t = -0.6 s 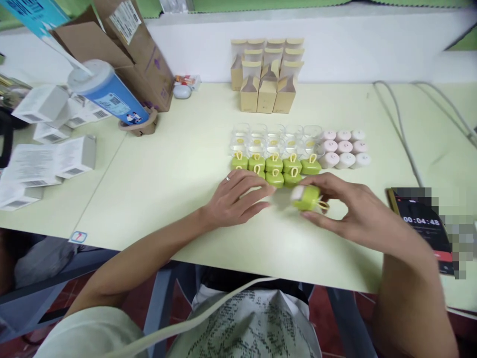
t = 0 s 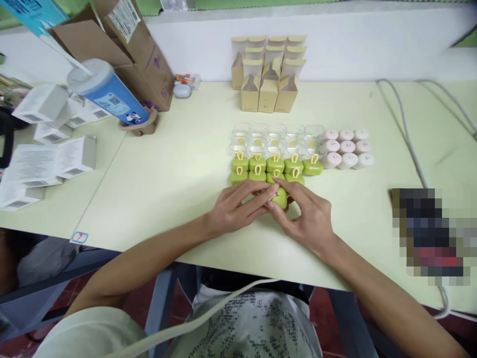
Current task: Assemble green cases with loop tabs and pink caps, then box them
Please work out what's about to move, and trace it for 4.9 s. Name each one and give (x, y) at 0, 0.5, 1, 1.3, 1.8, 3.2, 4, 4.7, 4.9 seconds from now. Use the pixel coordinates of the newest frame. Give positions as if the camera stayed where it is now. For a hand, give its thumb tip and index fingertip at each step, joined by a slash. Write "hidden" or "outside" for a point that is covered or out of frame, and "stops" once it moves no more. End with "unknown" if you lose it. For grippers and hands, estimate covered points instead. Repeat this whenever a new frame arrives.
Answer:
green case: (280, 197) (280, 190) (326, 185) (315, 187) (314, 180) stops
pale pink round cap: (271, 192) (268, 193) (258, 185) (260, 186) (261, 187) (334, 174) stops
left hand: (274, 206)/(281, 191) (272, 204)/(272, 187) (261, 193)/(264, 176) (263, 194)/(267, 177) (264, 196)/(268, 180) (251, 186)/(263, 181) (230, 156)/(221, 137) (220, 115)/(224, 116) (222, 117)/(224, 120)
right hand: (269, 202)/(269, 176) (274, 198)/(265, 177) (316, 190)/(321, 177) (307, 194)/(317, 175) (315, 186)/(319, 174) (329, 180)/(337, 171) (302, 188)/(308, 202) (236, 215)/(253, 221) (240, 212)/(254, 220)

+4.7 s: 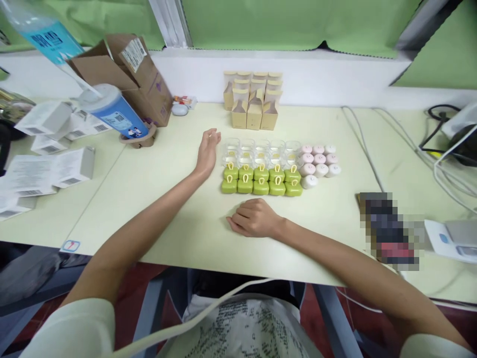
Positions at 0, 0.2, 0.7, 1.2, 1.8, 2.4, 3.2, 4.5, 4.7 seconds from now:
green case: (230, 172) (230, 172) (230, 172) (230, 172) (230, 172) (230, 174) (223, 185) (228, 208) (231, 207)
green case: (246, 172) (246, 172) (246, 172) (246, 172) (246, 172) (246, 172) (246, 173) (243, 207) (246, 207)
green case: (261, 173) (261, 173) (261, 173) (261, 173) (261, 173) (261, 173) (260, 175) (260, 206) (263, 206)
green case: (277, 174) (277, 174) (277, 174) (277, 174) (277, 174) (277, 174) (274, 176) (277, 208) (280, 207)
green case: (293, 175) (293, 175) (293, 175) (293, 175) (293, 175) (293, 175) (293, 176) (295, 208) (298, 208)
green case: (229, 185) (229, 185) (229, 185) (229, 185) (229, 185) (229, 185) (226, 196) (226, 223) (224, 223)
green case: (245, 185) (245, 185) (245, 185) (245, 185) (245, 185) (245, 185) (245, 186) (242, 223) (243, 223)
green case: (261, 187) (261, 187) (261, 187) (261, 187) (261, 187) (261, 187) (260, 187) (260, 223) (261, 223)
green case: (277, 187) (277, 187) (277, 187) (277, 187) (277, 187) (277, 187) hidden (278, 223) (279, 224)
green case: (294, 188) (294, 188) (294, 188) (294, 188) (294, 188) (294, 188) (297, 189) (298, 221) (296, 225)
yellow loop tab: (246, 167) (246, 167) (246, 167) (246, 167) (246, 167) (246, 167) (246, 169) (243, 202) (246, 202)
yellow loop tab: (262, 168) (262, 168) (262, 168) (262, 168) (262, 168) (262, 168) hidden (261, 201) (263, 201)
left hand: (213, 133)/(216, 133) (214, 134)/(216, 136) (210, 143)/(211, 153) (209, 155)/(212, 162) (209, 162)/(215, 162) (235, 187)/(232, 176) (226, 200)/(237, 189) (247, 235)/(249, 209) (246, 242)/(246, 201)
right hand: (226, 218)/(241, 224) (229, 216)/(242, 223) (259, 196)/(272, 212) (321, 164)/(313, 158) (315, 163)/(308, 164) (301, 177)/(292, 175) (255, 197)/(246, 181) (275, 230)/(279, 204) (280, 230)/(287, 199)

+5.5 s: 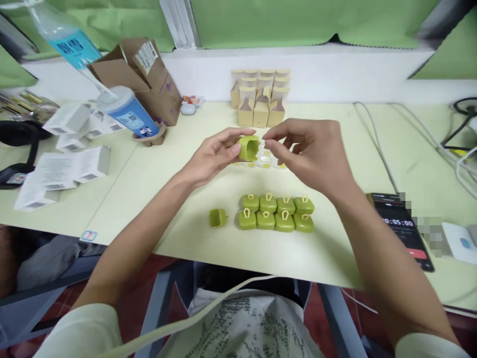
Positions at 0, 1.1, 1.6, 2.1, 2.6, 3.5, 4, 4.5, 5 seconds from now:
green case: (248, 148) (271, 147) (247, 156) (237, 180) (237, 172) (234, 165) stops
green case: (250, 202) (250, 202) (250, 202) (250, 202) (250, 202) (265, 154) (259, 156) (264, 159) (238, 189)
yellow loop tab: hidden (256, 150) (308, 141) (329, 191) (320, 204) stops
yellow loop tab: (250, 197) (250, 197) (250, 197) (250, 197) (250, 197) (272, 143) (292, 157) (309, 170) (323, 180)
left hand: (247, 147)/(254, 134) (276, 165)/(270, 139) (251, 169)/(263, 154) (223, 176)/(227, 181) (229, 171)/(226, 176) (257, 168)/(278, 131) (267, 171)/(269, 152) (277, 178)/(275, 157) (226, 183)/(237, 186)
right hand: (267, 140)/(264, 146) (264, 153)/(275, 155) (312, 150)/(312, 147) (318, 162)/(334, 174) unknown

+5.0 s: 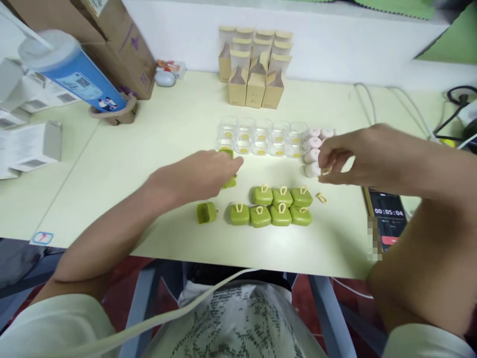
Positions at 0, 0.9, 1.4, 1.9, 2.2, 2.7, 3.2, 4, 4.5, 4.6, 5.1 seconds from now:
green case: (230, 180) (235, 179) (244, 164) (242, 160) stops
green case: (262, 195) (262, 195) (262, 195) (262, 195) (262, 195) (262, 195) (262, 195) (262, 195) (267, 180) (272, 162) (280, 113)
yellow loop tab: (325, 171) hidden hidden hidden hidden (322, 194) stops
yellow loop tab: (264, 189) (264, 189) (264, 189) (264, 189) (264, 189) (264, 189) (264, 189) (264, 189) (269, 170) (271, 165) (295, 110)
left hand: (215, 174)/(227, 176) (219, 168)/(217, 161) (214, 157)/(216, 142) (213, 154)/(218, 144) (215, 154)/(218, 141) (231, 132)/(238, 119) (240, 129)/(245, 115) (229, 132)/(238, 113) (234, 132)/(239, 117) (235, 146)/(233, 136) (256, 160)/(259, 121)
right hand: (323, 176)/(319, 172) (243, 186)/(239, 177) (251, 171)/(253, 175) unknown

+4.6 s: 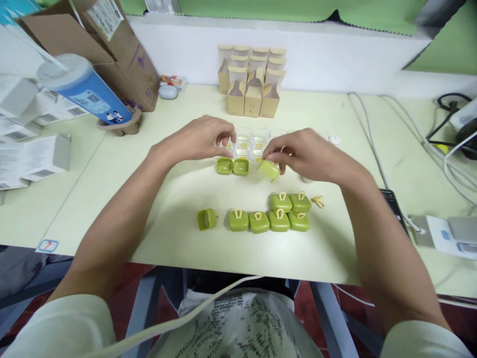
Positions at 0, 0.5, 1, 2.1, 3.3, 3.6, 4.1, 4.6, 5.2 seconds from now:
green case: (268, 170) (271, 128) (260, 135) (257, 125) (256, 140) (261, 134) (259, 145) (269, 172) (259, 168)
yellow loop tab: (267, 172) (280, 127) (271, 135) (270, 125) (251, 140) (261, 129) (317, 179) (357, 215) (357, 215)
left hand: (235, 154)/(232, 144) (254, 167)/(256, 130) (266, 143)/(265, 119) (263, 133)/(266, 104) (254, 142)/(264, 127) (254, 141)/(277, 122) (257, 150)/(271, 137) (260, 175)/(271, 165) (224, 168)/(221, 124)
right hand: (268, 159)/(264, 167) (272, 123)/(282, 123) (267, 128)/(275, 129) (263, 121)/(270, 125) (247, 144)/(254, 137) (259, 134)/(266, 110) (270, 147)/(271, 139) (323, 165)/(313, 170) (270, 173)/(265, 176)

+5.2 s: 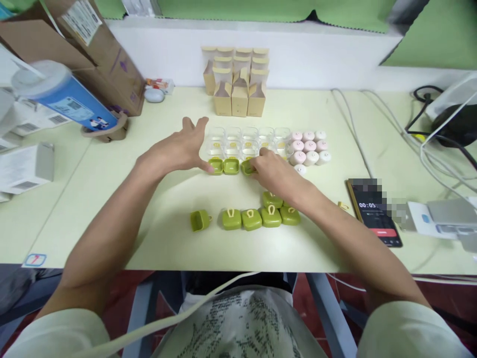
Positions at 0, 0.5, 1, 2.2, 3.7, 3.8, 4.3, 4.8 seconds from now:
green case: (200, 220) (200, 220) (200, 220) (253, 125) (236, 132) (243, 138) (274, 165) (263, 164)
yellow loop tab: (344, 207) (344, 207) (343, 207) hidden (319, 194) (319, 194) (319, 194) hidden
left hand: (215, 169)/(210, 126) (215, 171)/(217, 130) (214, 168)/(216, 132) (248, 129)/(265, 117) (247, 140)/(244, 121) (256, 148)/(247, 122) (230, 160)/(221, 134) (218, 170)/(215, 147)
right hand: (261, 171)/(256, 174) (251, 169)/(249, 164) (354, 204)/(338, 202) (249, 131)/(247, 131) (314, 176)/(318, 176) (295, 153)/(295, 158) (279, 173)/(282, 174) (277, 168)/(274, 172)

